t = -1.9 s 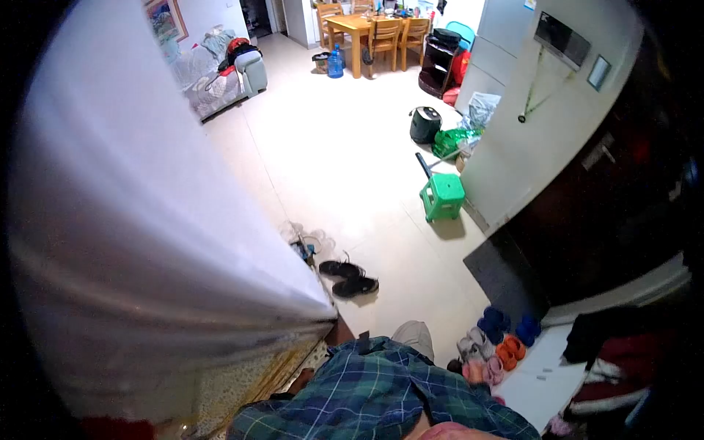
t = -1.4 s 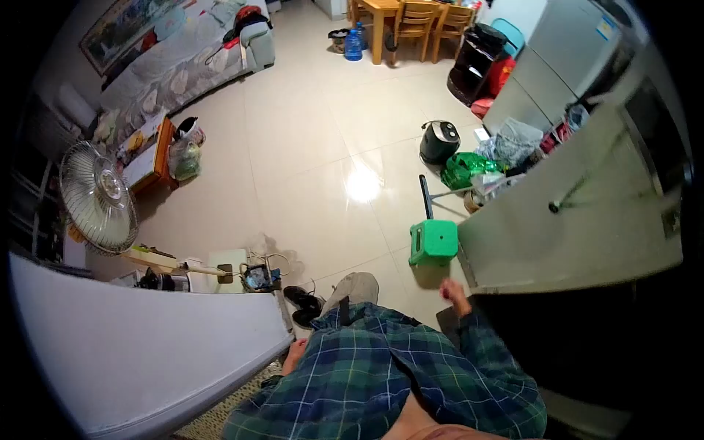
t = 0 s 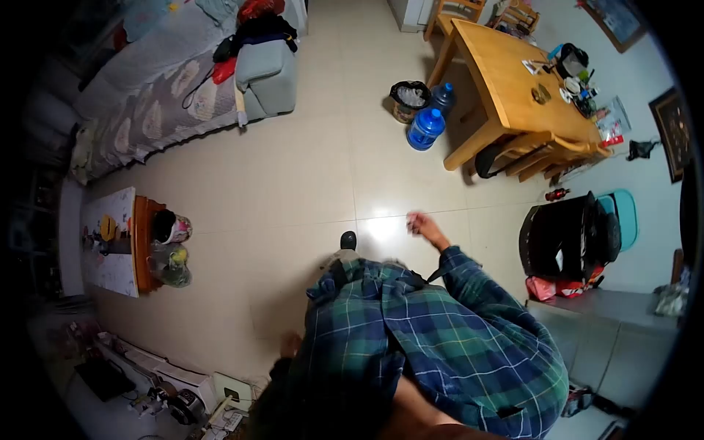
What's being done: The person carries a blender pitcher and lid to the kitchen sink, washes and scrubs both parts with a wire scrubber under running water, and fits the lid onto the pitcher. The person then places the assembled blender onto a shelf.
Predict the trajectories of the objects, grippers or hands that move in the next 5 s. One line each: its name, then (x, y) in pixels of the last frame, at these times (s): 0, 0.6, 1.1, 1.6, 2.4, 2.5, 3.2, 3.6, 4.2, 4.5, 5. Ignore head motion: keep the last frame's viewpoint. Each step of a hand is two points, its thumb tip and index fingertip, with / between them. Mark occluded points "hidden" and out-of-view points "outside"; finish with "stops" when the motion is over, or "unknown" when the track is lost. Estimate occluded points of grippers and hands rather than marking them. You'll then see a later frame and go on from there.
clear blender pitcher with black base: (568, 66) (568, 66) (568, 66) (568, 66) (568, 66) (568, 66) (571, 63) (579, 58) (547, 28) (489, 10) (427, 9)
black blender lid: (575, 58) (575, 58) (575, 58) (575, 58) (575, 58) (575, 58) (582, 61) (590, 54) (563, 22) (508, 3) outside
left hand: (296, 327)/(295, 332) (311, 84)/(311, 87) (314, 35)/(310, 37) outside (569, 43)/(571, 48) (570, 47)/(570, 53) (574, 48)/(573, 50) (580, 41)/(579, 43) (553, 6)/(552, 10) outside outside
right hand: (415, 225)/(413, 220) (444, 140)/(446, 143) (458, 40)/(470, 43) (456, 34)/(469, 43) (471, 28)/(469, 33) (469, 23)/(465, 27) (484, 18)/(479, 22) (473, 19)/(469, 23) (448, 15)/(446, 19) outside outside

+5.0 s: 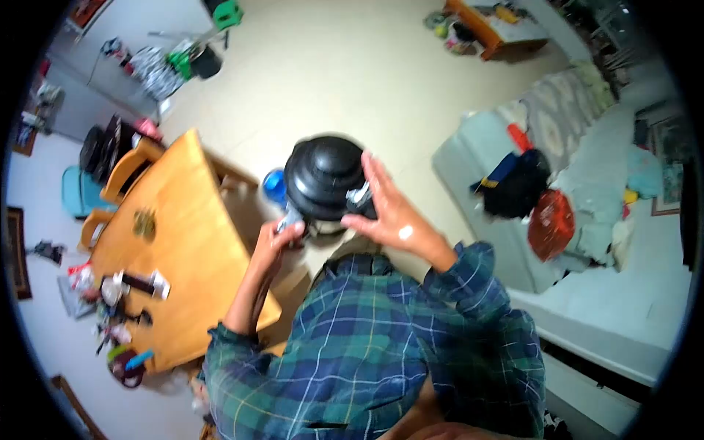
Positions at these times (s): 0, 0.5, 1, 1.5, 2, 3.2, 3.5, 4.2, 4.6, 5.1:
clear blender pitcher with black base: (321, 224) (337, 97) (313, 20) outside outside outside outside outside outside outside
black blender lid: (327, 176) (363, 25) outside outside outside outside outside outside outside outside
left hand: (299, 226)/(298, 231) (349, 53)/(346, 63) outside/(314, 0) outside outside outside outside outside outside outside
right hand: (346, 223)/(369, 154) (398, 21)/(391, 24) outside (419, 8)/(415, 9) outside outside outside outside outside outside

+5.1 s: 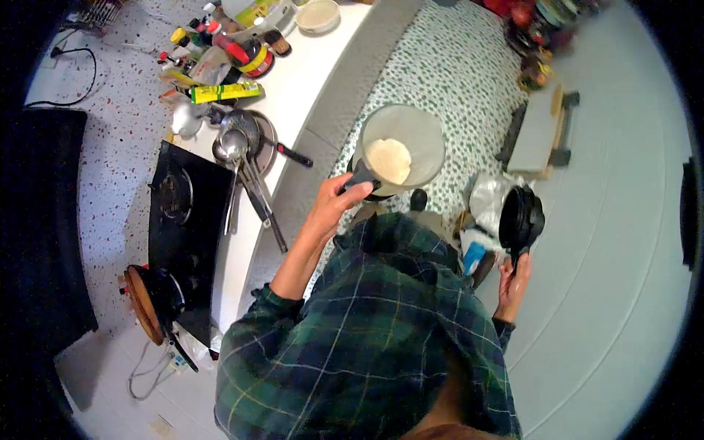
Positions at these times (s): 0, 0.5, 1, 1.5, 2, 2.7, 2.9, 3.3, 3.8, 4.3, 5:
clear blender pitcher with black base: (397, 151) (329, 71) (294, 37) outside outside outside outside outside outside stops
black blender lid: (521, 220) (382, 39) (369, 23) outside outside outside outside outside outside outside outside
left hand: (366, 190)/(365, 191) (324, 106)/(323, 114) (312, 55)/(301, 60) outside/(309, 2) outside outside outside outside outside outside outside
right hand: (525, 256)/(520, 248) (409, 39)/(405, 38) (394, 10)/(388, 18) outside outside outside outside outside outside outside outside/(455, 1)

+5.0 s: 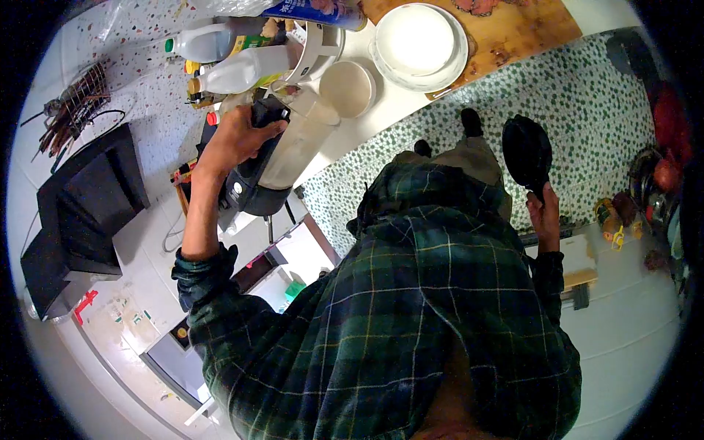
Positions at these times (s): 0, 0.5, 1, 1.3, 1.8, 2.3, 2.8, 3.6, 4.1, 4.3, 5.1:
clear blender pitcher with black base: (286, 150) (289, 148) (290, 167) (288, 195) (453, 153) (608, 11) hidden outside outside stops
black blender lid: (527, 152) (526, 152) (522, 177) (563, 183) (670, 180) hidden hidden hidden outside outside outside
left hand: (282, 126)/(269, 128) (282, 127)/(266, 130) (258, 194)/(259, 197) (264, 242)/(267, 240) (379, 270)/(376, 256) (637, 48)/(613, 45) unknown
right hand: (547, 185)/(536, 178) (547, 184)/(536, 181) (547, 212)/(536, 206) (575, 234)/(539, 214) (668, 224)/(658, 201) unknown

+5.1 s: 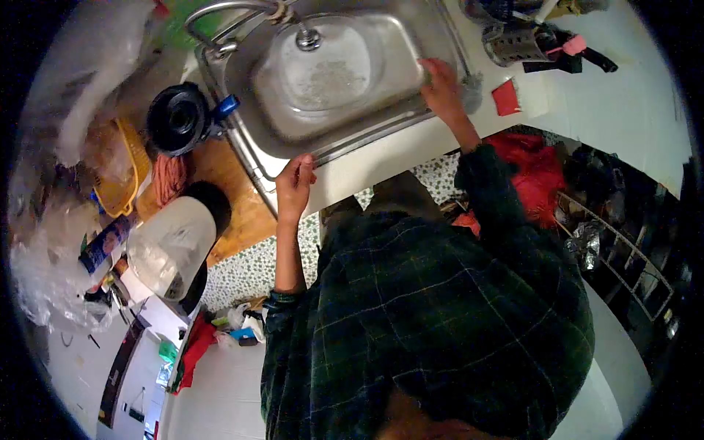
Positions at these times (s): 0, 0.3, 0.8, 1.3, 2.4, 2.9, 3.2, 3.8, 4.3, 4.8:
clear plastic basin: (323, 66) (323, 66) (267, 84) (297, 67) (398, 54) (359, 75) (365, 69) (355, 71) (387, 54) (368, 56)
silver wire scrubber: (470, 92) (425, 94) (286, 82) (297, 61) (342, 37) (401, 97) (388, 97) (380, 89) (382, 25) (428, 20)
flexible chrome faucet nozzle: (308, 38) (308, 38) (308, 38) (308, 38) (308, 38) (308, 38) (337, 28) (320, 49) (309, 38) (297, 40)
left hand: (310, 160)/(312, 159) (309, 135)/(304, 129) (296, 108)/(275, 103) (302, 111)/(278, 98) (332, 82)/(334, 89) (239, 54)/(239, 51) (335, 23)/(330, 16) (319, 41)/(319, 36) (302, 34)/(296, 27) (296, 47)/(293, 38)
right hand: (414, 89)/(412, 72) (433, 102)/(422, 84) (296, 87)/(293, 79) (299, 77)/(296, 65) (341, 67)/(335, 56) (405, 91)/(394, 94) (392, 100)/(386, 98) (375, 86)/(366, 84) (361, 39)/(363, 34) (396, 18)/(393, 10)

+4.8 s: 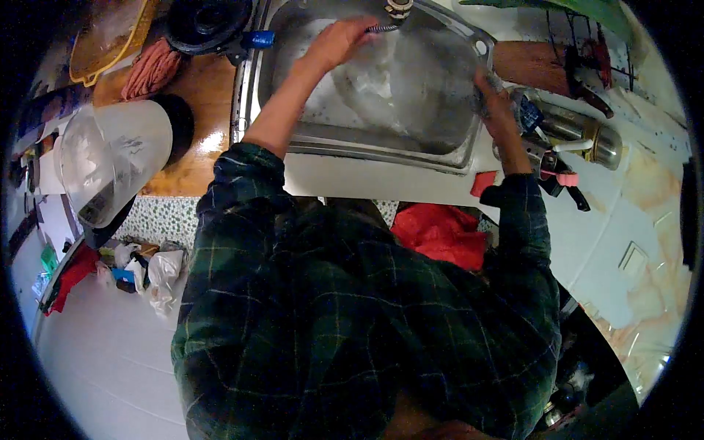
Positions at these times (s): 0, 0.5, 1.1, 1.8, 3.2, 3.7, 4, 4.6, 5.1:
black blender lid: (209, 22) (209, 22) (209, 22) (209, 22) (343, 69) (334, 68) (332, 70) (334, 66) (350, 70)
clear plastic basin: (411, 86) (369, 78) (450, 90) (340, 72) (351, 60) stops
silver wire scrubber: (484, 97) (373, 118) (427, 44) (366, 102) (386, 58) (326, 71) (340, 55) (339, 70) (366, 92)
left hand: (374, 37)/(377, 28) (376, 37)/(378, 24) (386, 33)/(386, 21) (384, 42)/(381, 25) (332, 77)/(317, 68) (315, 78)/(295, 67) (322, 66)/(307, 52) (322, 66)/(309, 46) (347, 86)/(344, 58)
right hand: (470, 81)/(470, 72) (375, 124)/(366, 119) (413, 65)/(410, 63) (376, 116)/(368, 107) (373, 47)/(374, 35) (314, 81)/(312, 84) (354, 85)/(344, 75) (343, 75)/(336, 59) (367, 73)/(358, 68)

